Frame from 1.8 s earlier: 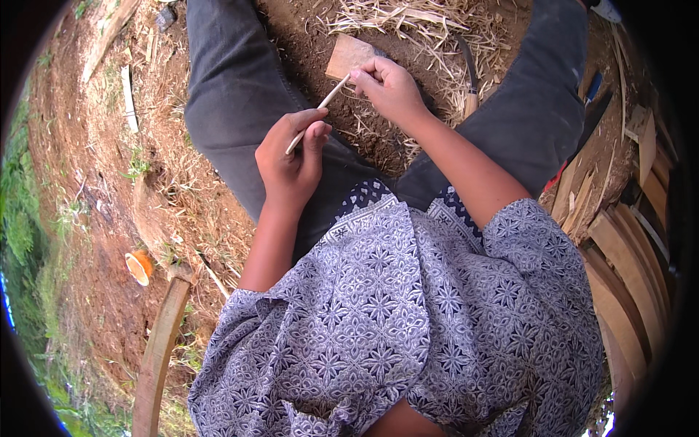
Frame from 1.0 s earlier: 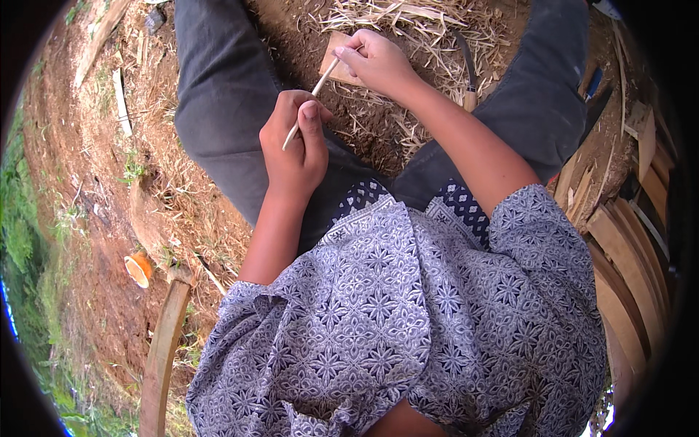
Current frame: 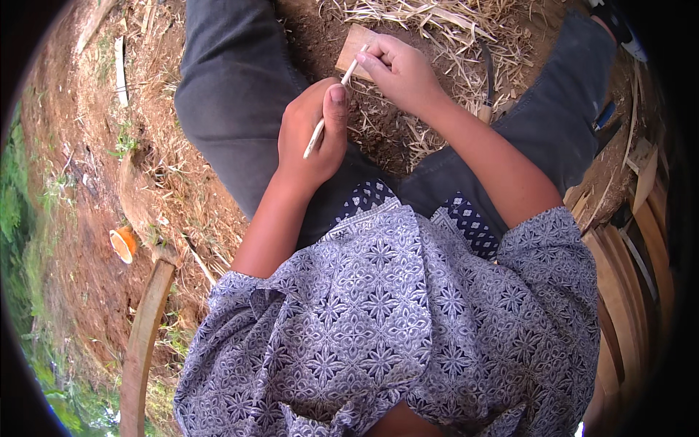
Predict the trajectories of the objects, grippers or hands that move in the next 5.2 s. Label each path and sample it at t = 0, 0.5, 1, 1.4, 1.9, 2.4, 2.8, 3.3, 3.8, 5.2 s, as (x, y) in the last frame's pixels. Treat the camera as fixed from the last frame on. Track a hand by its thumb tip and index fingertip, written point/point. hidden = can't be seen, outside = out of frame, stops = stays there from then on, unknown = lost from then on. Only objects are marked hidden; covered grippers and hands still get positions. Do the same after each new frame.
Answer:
thin wooden stick: (334, 99) (325, 97) (316, 82) (319, 80) (323, 86) (340, 89) (336, 90) (333, 94) (347, 94) (318, 94)
left hand: (340, 84)/(339, 115) (324, 75)/(337, 109) (310, 57)/(333, 88) (308, 53)/(332, 85) (323, 61)/(340, 87) (335, 75)/(346, 77) (334, 78)/(341, 78) (338, 85)/(342, 82) (345, 88)/(356, 90) (316, 63)/(341, 79)
right hand: (359, 58)/(368, 63) (370, 57)/(366, 48) (375, 64)/(360, 40) (364, 63)/(350, 43) (366, 63)/(350, 43) (386, 60)/(372, 40) (369, 72)/(351, 50) (370, 72)/(354, 55) (393, 46)/(381, 32) (359, 59)/(349, 50)

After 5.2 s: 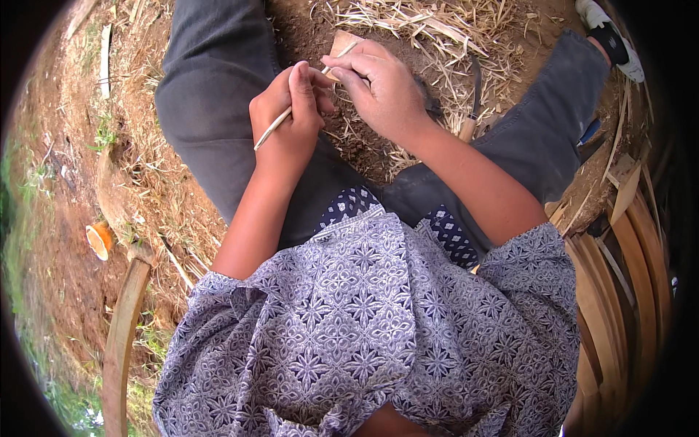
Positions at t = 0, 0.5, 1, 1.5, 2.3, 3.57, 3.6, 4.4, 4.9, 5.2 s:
left hand: (305, 65)/(328, 82) (304, 69)/(322, 89) (303, 65)/(320, 84) (303, 62)/(321, 80) (294, 65)/(300, 73) (297, 66)/(306, 71) (297, 65)/(306, 70) (306, 67)/(325, 97) (300, 65)/(315, 99) (311, 68)/(326, 83)
right hand: (347, 62)/(338, 53) (344, 61)/(335, 56) (350, 59)/(338, 47) (362, 78)/(341, 40) (354, 94)/(323, 53) (350, 68)/(345, 27) (353, 67)/(348, 26) (344, 74)/(336, 28) (345, 77)/(332, 38) (363, 60)/(352, 26)

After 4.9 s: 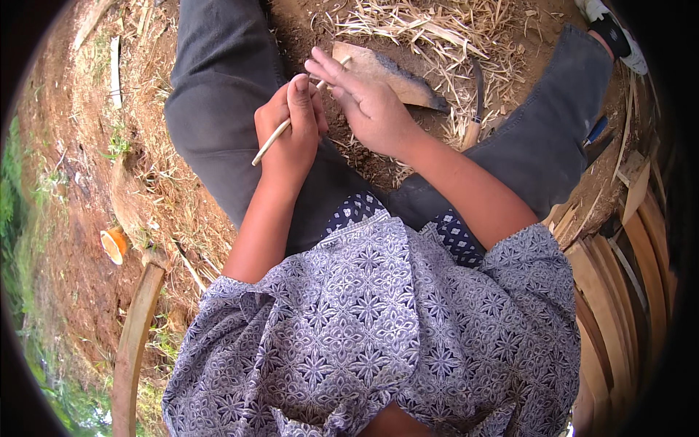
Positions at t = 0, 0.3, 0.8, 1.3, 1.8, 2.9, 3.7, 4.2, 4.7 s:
thin wooden stick: (299, 109) (299, 95) (298, 92) (293, 94) (295, 95) (300, 99) (304, 88) (303, 93) (331, 95)
small piece of sandpaper: hidden hidden hidden hidden hidden hidden (369, 35) (403, 31) (439, 30)
left hand: (302, 76)/(319, 108) (312, 78)/(328, 91) (307, 71)/(327, 72) (296, 76)/(319, 81) (302, 76)/(308, 83) (310, 80)/(315, 87) (274, 100)/(295, 108) (282, 104)/(297, 115) (304, 106)/(313, 119)
right hand: (348, 84)/(333, 46) (365, 67)/(352, 33) (345, 72)/(329, 32) (339, 85)/(323, 42) (340, 80)/(323, 41) (358, 66)/(349, 29) (382, 49)/(377, 10) (363, 66)/(349, 26) (434, 47)/(442, 8)

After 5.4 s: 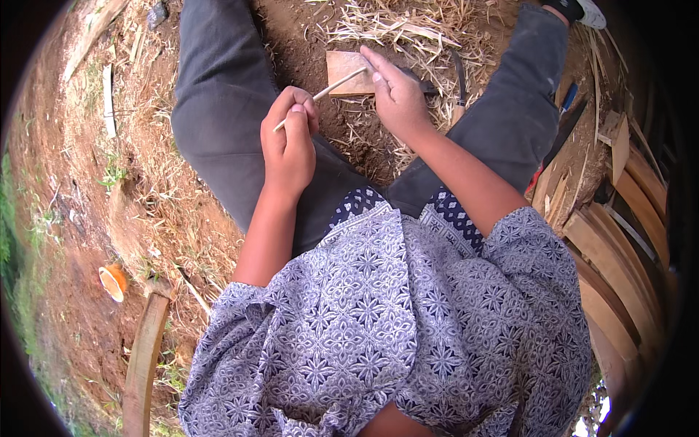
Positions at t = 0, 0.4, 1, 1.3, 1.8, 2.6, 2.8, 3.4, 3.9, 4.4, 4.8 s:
thin wooden stick: (318, 96) (325, 95) (333, 90) (328, 87) (338, 89) (325, 88) (322, 86) (312, 71) (315, 80) (314, 81) (313, 86)
small piece of sandpaper: hidden hidden (385, 64) (417, 67) (386, 91) hidden hidden hidden hidden hidden hidden
left hand: (299, 105)/(313, 115) (315, 100)/(327, 110) (321, 97)/(331, 110) (318, 93)/(326, 106) (335, 84)/(332, 105) (303, 77)/(319, 111) (295, 75)/(318, 108) (294, 72)/(319, 75) (300, 76)/(323, 78) (269, 85)/(321, 79) (283, 81)/(320, 84)
right hand: (375, 76)/(362, 47) (368, 78)/(354, 49) (393, 77)/(396, 43) (425, 70)/(415, 30) (398, 87)/(371, 57) (353, 88)/(341, 62) (347, 98)/(333, 66) (360, 72)/(351, 52) (354, 84)/(344, 55) (357, 81)/(346, 55) (345, 92)/(332, 65)

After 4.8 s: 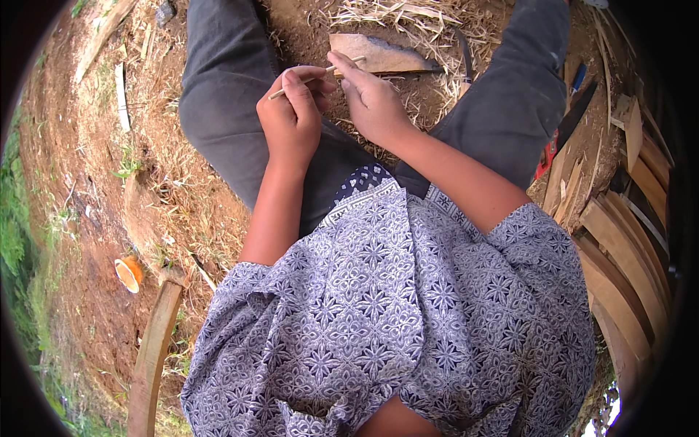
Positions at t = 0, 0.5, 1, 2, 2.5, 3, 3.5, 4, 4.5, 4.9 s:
thin wooden stick: (316, 75) (308, 76) (314, 78) (315, 64) (312, 76) (314, 105) (328, 102) (329, 106) (318, 108) (314, 108)
left hand: (281, 69)/(322, 72) (273, 72)/(316, 71) (251, 83)/(313, 77) (313, 75)/(302, 79) (304, 90)/(297, 95) (303, 118)/(297, 126) (320, 117)/(306, 127) (319, 117)/(306, 129) (313, 118)/(302, 127) (311, 119)/(298, 129)
right hand: (350, 81)/(335, 54) (356, 77)/(345, 48) (348, 91)/(334, 60) (350, 46)/(354, 41) (356, 48)/(354, 40) (350, 58)/(353, 54) (361, 51)/(363, 46) (364, 52)/(364, 47) (352, 62)/(346, 57) (340, 77)/(334, 74)

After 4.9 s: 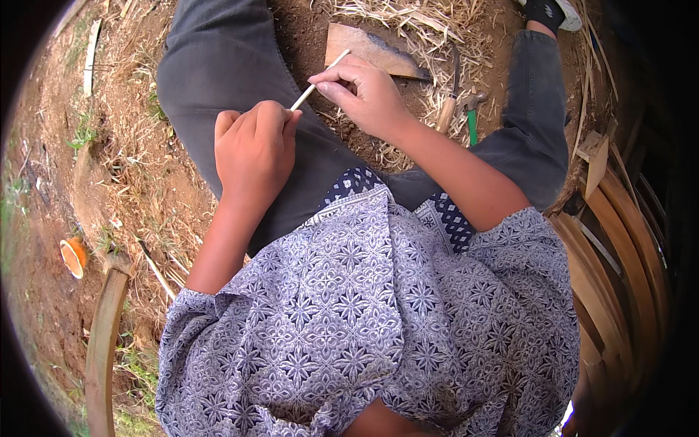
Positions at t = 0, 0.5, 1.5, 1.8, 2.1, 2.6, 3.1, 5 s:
thin wooden stick: (299, 102) (295, 103) (329, 45) (321, 43) (323, 46) (328, 47) (323, 44) (304, 45)
left hand: (297, 113)/(283, 121) (292, 111)/(280, 119) (329, 35)/(332, 44) (317, 30)/(329, 40) (312, 29)/(328, 43) (313, 29)/(333, 35) (317, 29)/(335, 32) (307, 34)/(320, 43)
right hand: (332, 75)/(325, 70) (334, 70)/(329, 65) (346, 55)/(344, 44) (348, 55)/(345, 47) (342, 52)/(338, 43) (339, 48)/(336, 45) (347, 47)/(343, 43) (327, 53)/(318, 50)

